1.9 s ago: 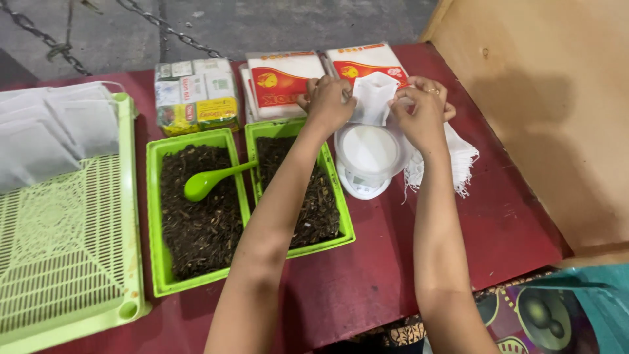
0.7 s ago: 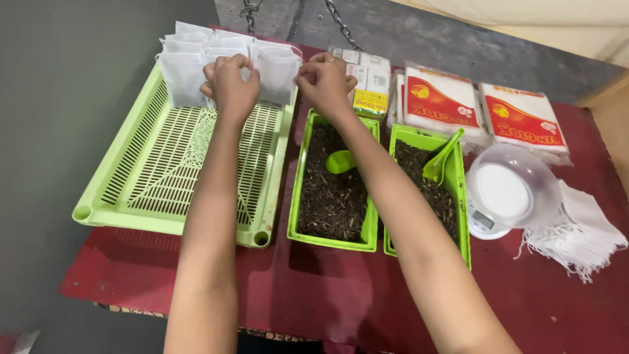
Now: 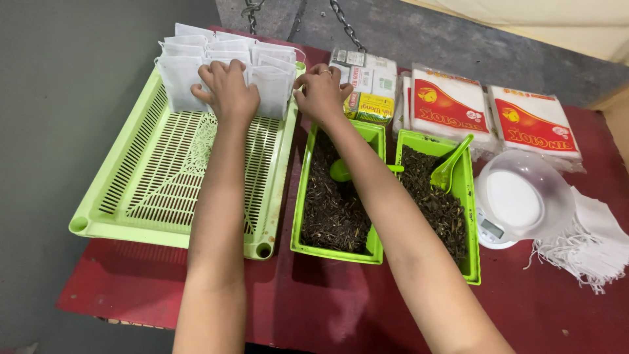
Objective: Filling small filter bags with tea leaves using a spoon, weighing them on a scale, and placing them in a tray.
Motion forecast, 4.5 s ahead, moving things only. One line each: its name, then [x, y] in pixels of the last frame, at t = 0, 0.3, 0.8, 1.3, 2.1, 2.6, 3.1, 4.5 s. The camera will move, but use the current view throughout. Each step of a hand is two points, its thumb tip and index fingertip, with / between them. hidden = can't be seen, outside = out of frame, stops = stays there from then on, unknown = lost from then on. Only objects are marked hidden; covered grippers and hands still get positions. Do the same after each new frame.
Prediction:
white drawstring filter bag: hidden hidden hidden hidden [581, 214] [575, 204] [585, 184] [425, 151]
left hand: [250, 87]/[244, 70] [257, 86]/[254, 73] [358, 94]/[359, 86] [511, 135]/[515, 132] [576, 192]/[575, 187] [571, 200]/[570, 190] [584, 171]/[583, 166] [407, 139]/[401, 137]
right hand: [297, 91]/[295, 90] [306, 92]/[302, 95] [385, 99]/[380, 98] [550, 131]/[543, 130] [590, 211]/[597, 196] [573, 207]/[576, 200] [599, 170]/[605, 164] [451, 158]/[450, 157]

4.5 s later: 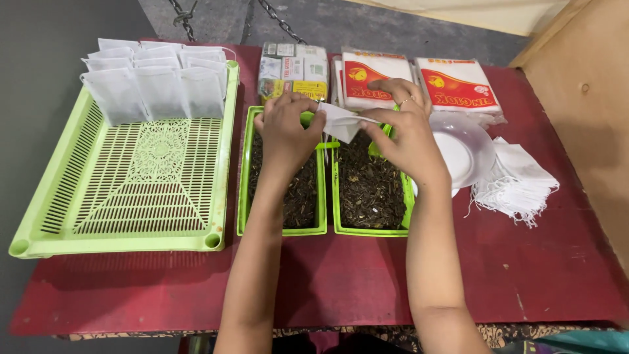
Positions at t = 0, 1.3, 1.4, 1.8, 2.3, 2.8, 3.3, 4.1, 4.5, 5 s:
white drawstring filter bag: [340, 122] [355, 135] [354, 135] [346, 141] [343, 145] [347, 137] [340, 135] [343, 147] [345, 142] [350, 129]
left hand: [321, 113]/[319, 114] [340, 138]/[326, 135] [341, 135]/[330, 130] [331, 130]/[330, 125] [335, 135]/[334, 131] [326, 131]/[323, 127] [346, 134]/[337, 126] [344, 133]/[332, 129] [339, 133]/[334, 129] [330, 123]/[325, 122]
right hand: [363, 125]/[362, 124] [355, 127]/[366, 126] [352, 126]/[364, 126] [358, 121]/[357, 117] [346, 136]/[348, 128] [368, 119]/[369, 117] [362, 126]/[361, 121] [361, 129]/[366, 128] [366, 125]/[366, 116] [366, 136]/[376, 134]

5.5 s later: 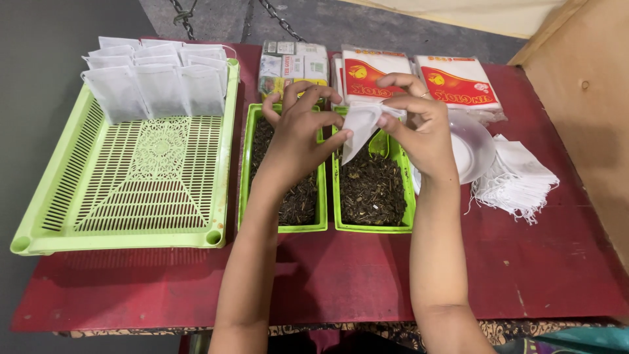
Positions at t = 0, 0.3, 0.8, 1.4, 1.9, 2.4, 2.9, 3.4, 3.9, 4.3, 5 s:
white drawstring filter bag: [362, 127] [366, 119] [356, 120] [341, 129] [333, 127] [336, 131] [336, 129] [337, 131] stops
green plastic spoon: [380, 141] [380, 141] [380, 141] [380, 141] [380, 141] [379, 129] [376, 137] [365, 142] [365, 129] [387, 153] [380, 137]
left hand: [345, 134]/[341, 133] [344, 126]/[340, 121] [335, 152]/[327, 141] [324, 146]/[323, 131] [310, 135]/[312, 128] [310, 136]/[313, 130] [311, 137]/[312, 129] [308, 142]/[311, 133] [309, 145]/[312, 138] [306, 142]/[309, 139] [312, 146]/[316, 131]
right hand: [376, 116]/[376, 112] [388, 106]/[388, 107] [381, 117]/[385, 112] [369, 139]/[363, 105] [407, 116]/[403, 100] [396, 111]/[396, 102] [403, 134]/[402, 133] [417, 150]/[411, 147] [387, 132]/[387, 129] [425, 155]/[416, 152] [396, 133]/[398, 130]

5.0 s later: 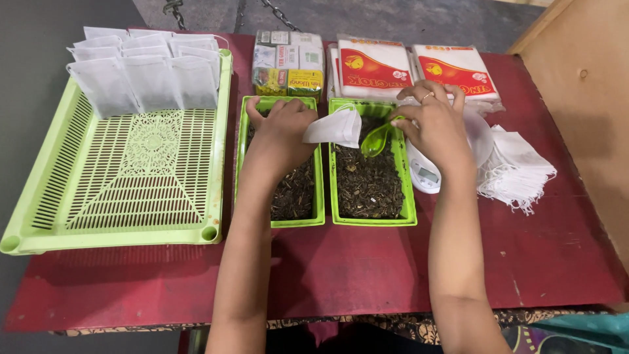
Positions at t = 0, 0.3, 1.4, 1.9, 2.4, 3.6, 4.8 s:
white drawstring filter bag: [334, 128] [334, 128] [336, 132] [334, 132] [334, 132] [344, 136] [331, 120]
green plastic spoon: [382, 134] [383, 141] [389, 153] [392, 147] [387, 131] [402, 111] [403, 126]
left hand: [309, 140]/[312, 125] [309, 139]/[313, 126] [311, 145]/[317, 127] [310, 148]/[314, 127] [311, 145]/[315, 128] [339, 161]/[329, 152] [328, 149]/[312, 140]
right hand: [395, 125]/[396, 123] [393, 135]/[394, 132] [399, 138]/[398, 137] [406, 125]/[407, 131] [400, 116]/[404, 118] [441, 94]/[432, 99] [420, 107]/[428, 115]

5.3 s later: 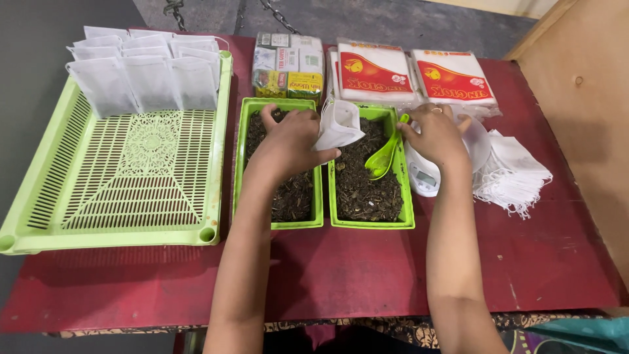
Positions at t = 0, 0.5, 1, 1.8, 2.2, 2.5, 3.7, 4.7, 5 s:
white drawstring filter bag: [338, 126] [357, 117] [358, 130] [357, 114] [355, 102] [364, 94] [355, 102] [364, 107] [374, 106]
left hand: [337, 154]/[316, 143] [355, 153]/[335, 128] [355, 135]/[352, 127] [355, 144]/[339, 109] [359, 145]/[343, 109] [351, 138]/[346, 126] [360, 141]/[345, 107] [358, 139]/[348, 113] [358, 142]/[345, 128]
right hand: [398, 129]/[405, 126] [369, 130]/[379, 130] [370, 128]/[374, 133] [388, 116]/[391, 119] [378, 132]/[385, 132] [383, 130]/[389, 127] [376, 130]/[385, 128] [368, 134]/[377, 122] [370, 137]/[374, 129]

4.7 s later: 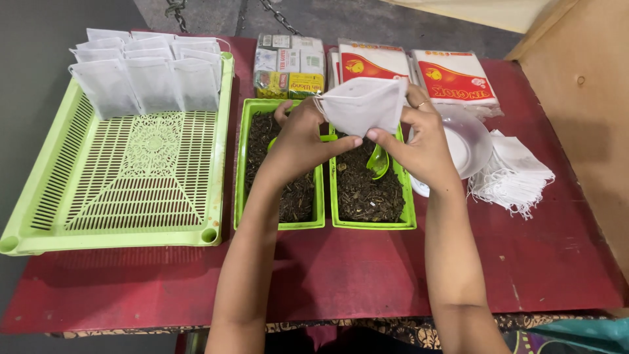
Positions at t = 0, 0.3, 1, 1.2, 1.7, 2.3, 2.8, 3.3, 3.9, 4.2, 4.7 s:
white drawstring filter bag: [363, 107] [373, 106] [377, 104] [385, 111] [378, 123] [362, 141] [360, 143] [363, 144] [357, 140] stops
left hand: [357, 139]/[347, 113] [357, 142]/[344, 129] [359, 141]/[350, 128] [354, 132]/[352, 121] [364, 145]/[350, 116] [350, 130]/[353, 121] [361, 137]/[357, 109] [365, 139]/[362, 127] [351, 121]/[350, 121] [362, 137]/[360, 123] [372, 147]/[370, 117]
right hand: [367, 134]/[376, 122] [370, 138]/[373, 130] [377, 121]/[374, 119] [378, 120]/[375, 116] [370, 131]/[381, 127] [395, 112]/[368, 108] [372, 128]/[373, 122] [368, 127]/[371, 121] [371, 134]/[375, 114] [370, 132]/[373, 127] [373, 132]/[376, 126]

